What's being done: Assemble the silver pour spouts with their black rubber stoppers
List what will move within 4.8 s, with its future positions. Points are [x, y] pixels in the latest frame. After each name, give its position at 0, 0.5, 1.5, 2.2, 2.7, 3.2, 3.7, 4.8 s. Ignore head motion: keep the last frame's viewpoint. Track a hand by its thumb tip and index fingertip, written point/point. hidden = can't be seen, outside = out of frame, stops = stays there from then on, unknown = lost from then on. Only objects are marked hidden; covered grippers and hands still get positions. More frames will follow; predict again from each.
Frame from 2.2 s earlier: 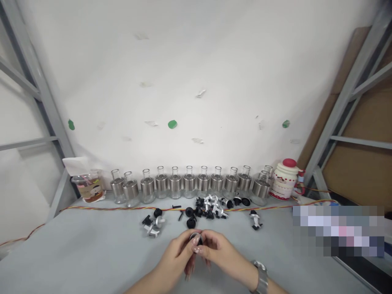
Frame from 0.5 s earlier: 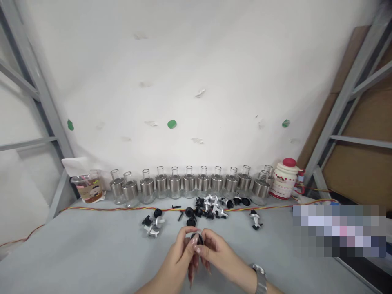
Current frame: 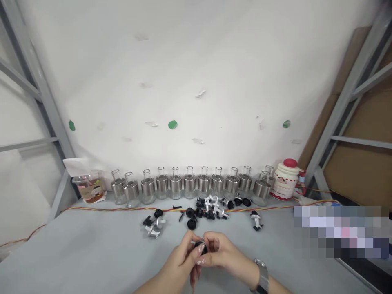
silver pour spout with black stopper: [200, 247] [199, 244] [194, 239] [187, 225] [191, 234] [198, 253] [199, 251] [188, 229]
small black spout insert: hidden hidden hidden [217, 216] [214, 214] [200, 241] [201, 241] hidden
left hand: [201, 245]/[202, 248] [199, 238]/[200, 246] [196, 233]/[197, 233] [190, 224]/[186, 215] [196, 234]/[201, 241] [206, 254]/[204, 262] [206, 251]/[198, 236] [194, 227]/[191, 237]
right hand: [199, 261]/[211, 253] [196, 257]/[206, 252] [196, 249]/[198, 250] [220, 220]/[218, 218] [215, 212]/[214, 214] [200, 238]/[199, 237] [201, 236]/[201, 237] [221, 217]/[221, 211]

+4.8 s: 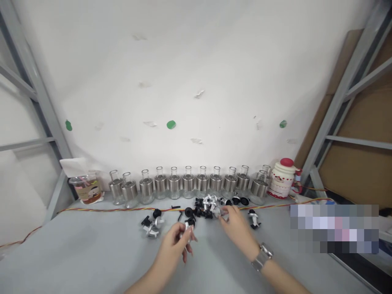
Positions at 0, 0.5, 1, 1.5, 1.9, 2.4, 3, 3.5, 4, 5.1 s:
silver pour spout with black stopper: [186, 229] [190, 236] [187, 243] [188, 237] [186, 236] [192, 250] [190, 250] [190, 248] [189, 249] [191, 257]
thin black spout flap: hidden [220, 217] [209, 217] [209, 221] [203, 225] [200, 243] [198, 245] [200, 244] [199, 244] [199, 251]
left hand: [193, 227]/[190, 237] [197, 233]/[192, 242] [190, 225]/[193, 234] [201, 239]/[198, 235] [194, 238]/[194, 236] [205, 250]/[201, 252] [202, 247]/[199, 254] [200, 244]/[199, 254] [199, 244]/[197, 255] [202, 254]/[199, 259]
right hand: [219, 216]/[219, 210] [221, 220]/[219, 220] [210, 219]/[208, 218] [210, 219]/[207, 221] [210, 224]/[207, 218] [207, 237]/[212, 234] [208, 237]/[212, 236] [205, 236]/[210, 237] [206, 236]/[210, 237] [209, 250]/[202, 247]

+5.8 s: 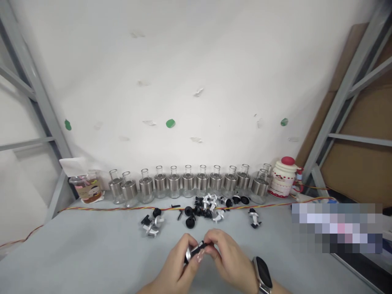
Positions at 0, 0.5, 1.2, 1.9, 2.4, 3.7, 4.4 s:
silver pour spout with black stopper: [190, 255] [189, 254] [192, 253] [190, 253] [189, 252] [184, 242] [229, 200]
thin black spout flap: [198, 248] [203, 245] [199, 242] [198, 241] [198, 242] [190, 235] [236, 200]
left hand: [200, 252]/[199, 255] [198, 251]/[197, 258] [193, 233]/[198, 247] [193, 229]/[197, 249] [187, 225]/[195, 254] [188, 221]/[190, 243] [186, 219]/[193, 232]
right hand: [209, 248]/[206, 246] [210, 248]/[207, 246] [206, 250]/[199, 240] [206, 245]/[197, 242] [206, 247]/[199, 244] [198, 247]/[189, 233] [236, 197]/[235, 203]

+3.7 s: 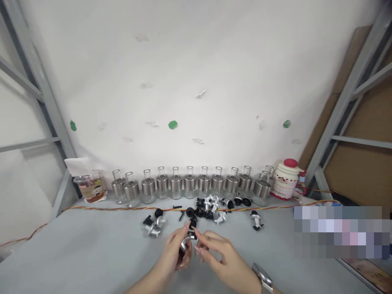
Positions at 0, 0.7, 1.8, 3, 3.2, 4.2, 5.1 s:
silver pour spout with black stopper: [186, 243] [231, 201] [237, 208] stops
silver pour spout: [220, 217] [220, 217] [215, 222] [198, 236] [197, 239] [197, 244] [201, 251]
black rubber stopper: [192, 223] [192, 223] [188, 229] [192, 238] [192, 240] [190, 244] [196, 253]
thin black spout flap: [192, 235] [238, 201] [238, 216] stops
left hand: [190, 222]/[192, 244] [188, 220]/[194, 233] [187, 233]/[192, 227] [192, 227]/[192, 246] [192, 228]/[195, 247] [190, 223]/[189, 253] [194, 242]/[193, 255]
right hand: [200, 247]/[190, 234] [237, 198]/[237, 204] [209, 221]/[211, 224] [203, 236]/[203, 246] [203, 239]/[203, 251] [208, 251]/[199, 245] [199, 243]/[203, 260]

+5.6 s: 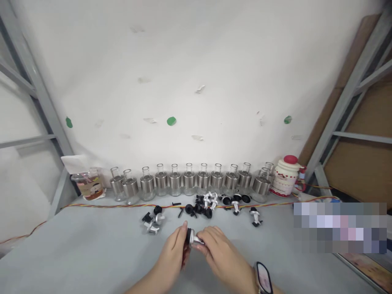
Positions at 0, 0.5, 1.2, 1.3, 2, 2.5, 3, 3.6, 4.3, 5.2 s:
silver pour spout: [194, 237] [197, 245] [195, 246] [195, 251] [200, 250] [201, 243] [200, 243] [203, 245] [206, 250] [205, 257]
black rubber stopper: [188, 237] [193, 246] [189, 247] [189, 251] [194, 251] [194, 242] [195, 243] [198, 246] [200, 251] [200, 260]
left hand: [187, 224]/[188, 246] [192, 241]/[194, 253] [191, 238]/[191, 250] [187, 239]/[191, 257] [192, 241]/[192, 255] [187, 230]/[201, 252] [196, 236]/[198, 251] [194, 238]/[200, 252] [193, 232]/[203, 257] [202, 240]/[211, 273]
right hand: [201, 244]/[197, 246] [201, 242]/[204, 259] [205, 250]/[200, 260] [206, 253]/[201, 265] [201, 233]/[210, 258] [204, 239]/[206, 255] [205, 240]/[206, 253] [206, 239]/[207, 255] [205, 237]/[211, 259] [198, 241]/[203, 263]

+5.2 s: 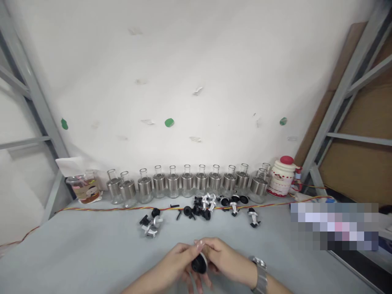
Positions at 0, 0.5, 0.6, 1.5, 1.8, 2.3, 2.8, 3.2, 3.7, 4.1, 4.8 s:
silver pour spout: [204, 260] [199, 248] [199, 249] [197, 246] [198, 246] [193, 237] [193, 240] [193, 242] stops
black rubber stopper: [198, 263] [194, 253] [195, 254] [193, 251] [193, 250] [186, 243] [186, 246] stops
small black spout insert: [224, 211] [224, 211] [224, 211] [226, 211] [226, 211] [206, 224] [201, 237] [200, 238] [201, 240] [203, 239] [199, 242]
left hand: [201, 242]/[210, 275] [200, 235]/[199, 253] [200, 235]/[200, 253] [200, 232]/[199, 250] [199, 233]/[199, 251] [202, 243]/[199, 236] [200, 247]/[200, 242] [199, 249]/[200, 244] [202, 248]/[201, 244] stops
right hand: [196, 244]/[201, 265] [232, 210]/[228, 209] [230, 211]/[227, 211] [230, 210]/[228, 210] [231, 211]/[227, 213] [207, 220]/[205, 220] [202, 231]/[200, 225] [200, 235]/[199, 228] [202, 236]/[200, 229] [201, 230]/[199, 226] [201, 237]/[196, 230]

